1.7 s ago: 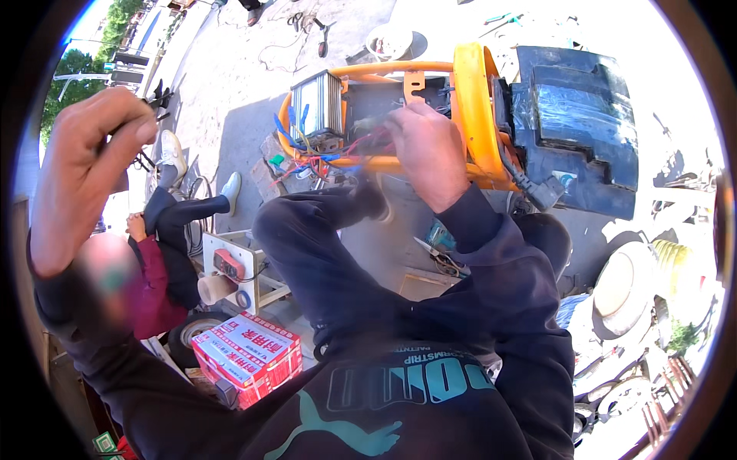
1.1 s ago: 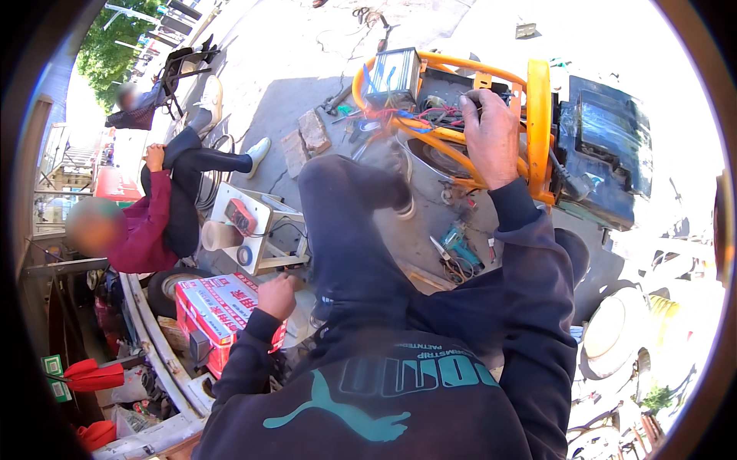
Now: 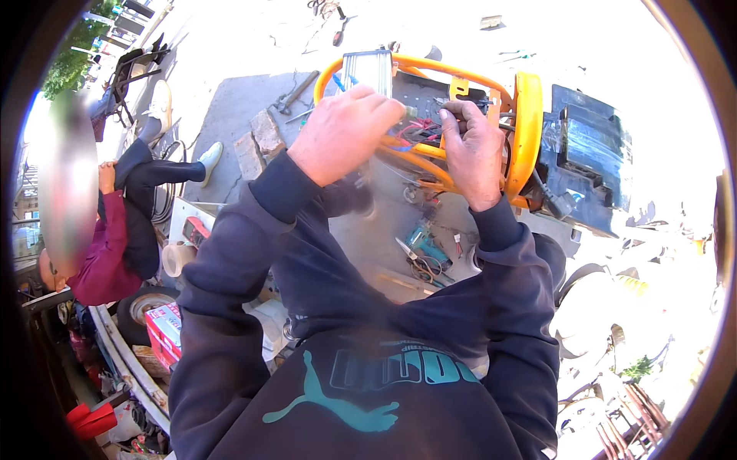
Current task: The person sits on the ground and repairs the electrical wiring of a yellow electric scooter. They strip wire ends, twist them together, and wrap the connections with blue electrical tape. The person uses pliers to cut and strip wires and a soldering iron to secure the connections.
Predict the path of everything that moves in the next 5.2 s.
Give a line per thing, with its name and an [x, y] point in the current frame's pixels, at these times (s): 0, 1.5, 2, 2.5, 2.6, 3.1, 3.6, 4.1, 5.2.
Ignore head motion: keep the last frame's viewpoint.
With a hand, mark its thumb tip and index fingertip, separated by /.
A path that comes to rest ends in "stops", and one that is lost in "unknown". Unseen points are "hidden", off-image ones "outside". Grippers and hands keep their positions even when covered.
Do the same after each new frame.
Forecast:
left hand: [388, 126]/[393, 114] [441, 114]/[439, 110] [448, 115]/[450, 108] [442, 115]/[448, 108] [448, 117]/[454, 109] [451, 121]/[456, 111] [448, 119]/[454, 112] [448, 127]/[455, 118] [446, 125]/[454, 118]
right hand: [446, 115]/[447, 111] [449, 107]/[452, 100] [458, 112]/[463, 106] [473, 116]/[472, 92] [472, 129]/[463, 105] [465, 121]/[469, 126] [460, 124]/[467, 126] [474, 139]/[473, 127] [463, 124]/[464, 131]

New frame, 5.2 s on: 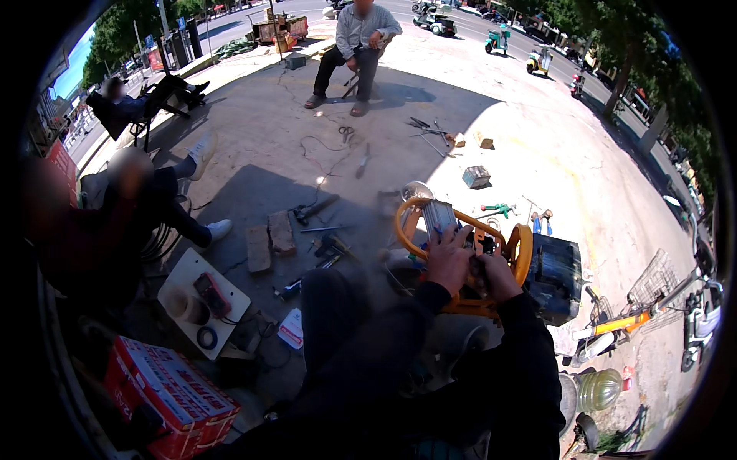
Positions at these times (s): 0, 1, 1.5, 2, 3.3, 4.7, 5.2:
red and black scooter wires: hidden hidden hidden hidden hidden [453, 257] [437, 258]
left hand: [465, 257]/[469, 253] [465, 257]/[469, 252] [470, 255]/[471, 250] [466, 256]/[474, 249] [465, 257]/[468, 253] [447, 249]/[446, 247] [442, 247]/[435, 246]
right hand: [472, 258]/[471, 263] [480, 266]/[480, 255] [479, 260]/[479, 258] [471, 255]/[475, 265] [468, 269]/[476, 261] [448, 279]/[459, 262] [454, 284]/[462, 264]

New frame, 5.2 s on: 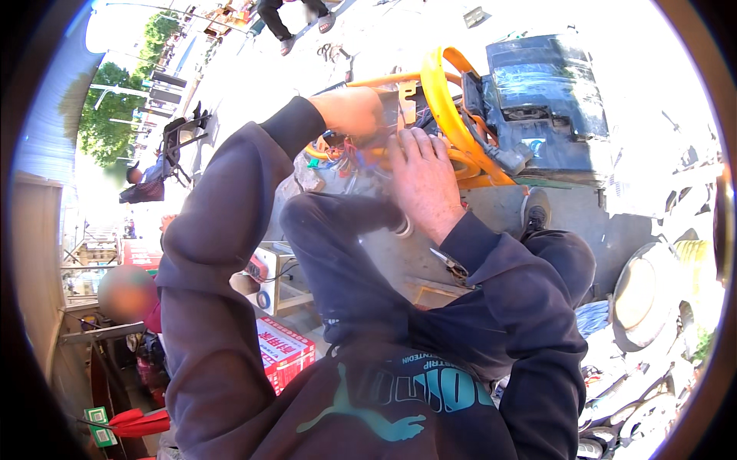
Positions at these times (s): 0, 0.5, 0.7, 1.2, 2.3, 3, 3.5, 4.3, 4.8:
red and black scooter wires: [374, 144] [376, 144] [378, 148] [371, 139] [375, 128] [384, 132] [383, 135] [354, 150] [354, 150]
left hand: [370, 130]/[368, 130] [393, 128]/[369, 134] [386, 129]/[371, 134] [383, 132]/[370, 131] [381, 112]/[372, 113] [381, 111]/[374, 111] [380, 112]/[371, 109] [349, 326]/[342, 336] [276, 301]/[268, 298]
right hand: [402, 167]/[399, 139] [405, 167]/[398, 136] [405, 169]/[398, 138] [406, 167]/[397, 137] [385, 173]/[392, 136] [394, 148]/[402, 124] [398, 153]/[408, 117] [416, 238]/[433, 235] [465, 236]/[471, 230]

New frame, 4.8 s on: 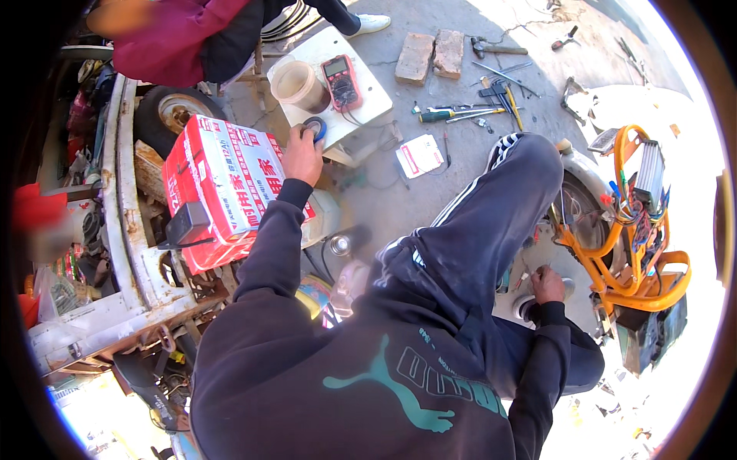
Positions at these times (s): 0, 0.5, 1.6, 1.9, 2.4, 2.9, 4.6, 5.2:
roll of blue electrical tape: [313, 129] [500, 210] [567, 254] [557, 262] [582, 250] [665, 261] [324, 163] [365, 143]
strip of blue tape: hidden hidden hidden hidden [566, 258] [596, 278] [583, 262] [585, 276]
left hand: [324, 142]/[315, 130] [465, 223]/[475, 204] [517, 263]/[534, 249] [513, 266]/[531, 251] [545, 253]/[563, 232] [595, 240]/[632, 235] [338, 170]/[329, 158] [376, 158]/[376, 131]
right hand: [536, 272]/[540, 272] [504, 235]/[510, 219] [547, 266]/[551, 256] [535, 261]/[541, 263] [569, 275]/[581, 277] [589, 307]/[598, 300] [595, 266]/[592, 254] [588, 293]/[611, 237]

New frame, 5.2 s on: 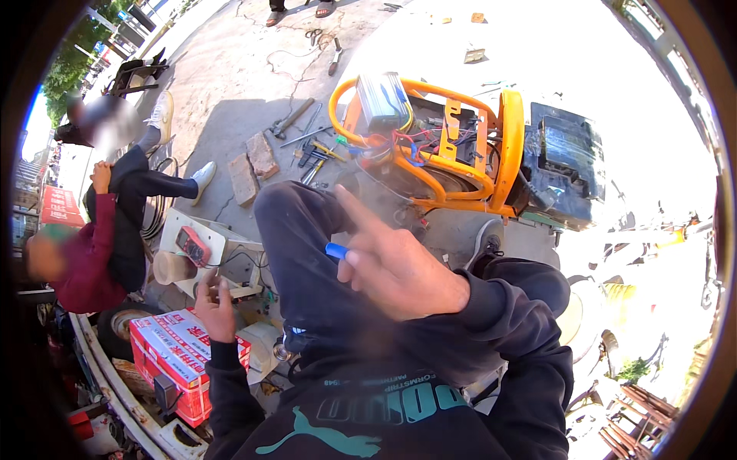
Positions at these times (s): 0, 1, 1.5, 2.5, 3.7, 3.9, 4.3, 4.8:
roll of blue electrical tape: [212, 284] hidden hidden [201, 295] stops
strip of blue tape: [337, 251] [385, 226] [408, 213] [428, 205] [427, 145] [422, 151] [406, 149] [387, 147]
red and black scooter wires: [415, 143] [415, 143] [415, 143] [415, 143] [404, 136] [403, 136] [401, 131] [385, 136]
left hand: [225, 287]/[214, 271] [391, 255]/[387, 237] [397, 211]/[384, 199] [423, 182]/[406, 185] [402, 125]/[398, 120] [403, 125]/[396, 121] [398, 117]/[391, 113] [395, 117]/[390, 113]
right hand: [356, 258]/[337, 202] [405, 235]/[379, 235] [418, 222]/[399, 217] [425, 194]/[412, 203] [425, 133]/[409, 130] [421, 132]/[407, 133] [406, 141]/[405, 135] [395, 150]/[398, 141]

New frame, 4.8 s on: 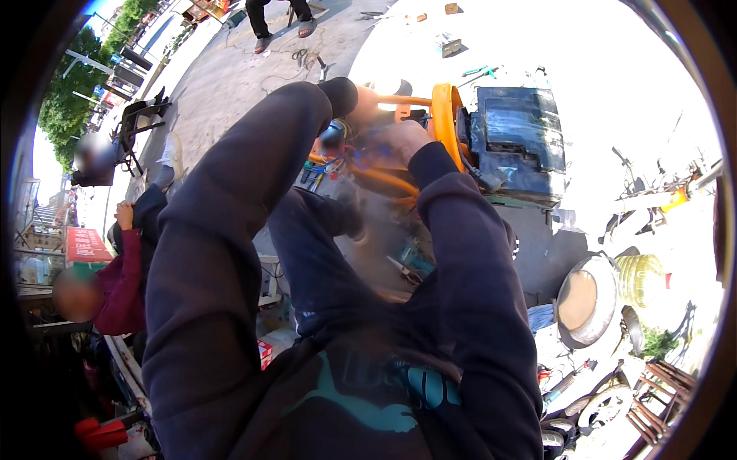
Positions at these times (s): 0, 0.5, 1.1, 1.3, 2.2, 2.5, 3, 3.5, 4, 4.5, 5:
strip of blue tape: [366, 152] [382, 147] [402, 142] [399, 139] [389, 138] [386, 140] [386, 138] [386, 135] [385, 137] hidden hidden
red and black scooter wires: [363, 143] [366, 145] [384, 142] [385, 140] [373, 141] [370, 143] [374, 140] [374, 140] [372, 143] [377, 148] hidden
left hand: [368, 124]/[365, 121] [370, 135]/[367, 120] [392, 125]/[383, 120] [392, 121]/[386, 113] [376, 135]/[369, 129] [373, 134]/[363, 134] [380, 142]/[368, 135] [374, 135]/[366, 135] [369, 137]/[366, 132] [375, 132]/[370, 125] [378, 132]/[376, 131]
right hand: [373, 154]/[376, 145] [375, 138]/[376, 137] [398, 126]/[393, 127] [400, 120]/[392, 124] [393, 138]/[389, 138] [390, 139]/[386, 135] [391, 140]/[389, 128] [390, 137]/[389, 129] [389, 133]/[381, 136] [390, 131]/[386, 135] [390, 146]/[392, 137]

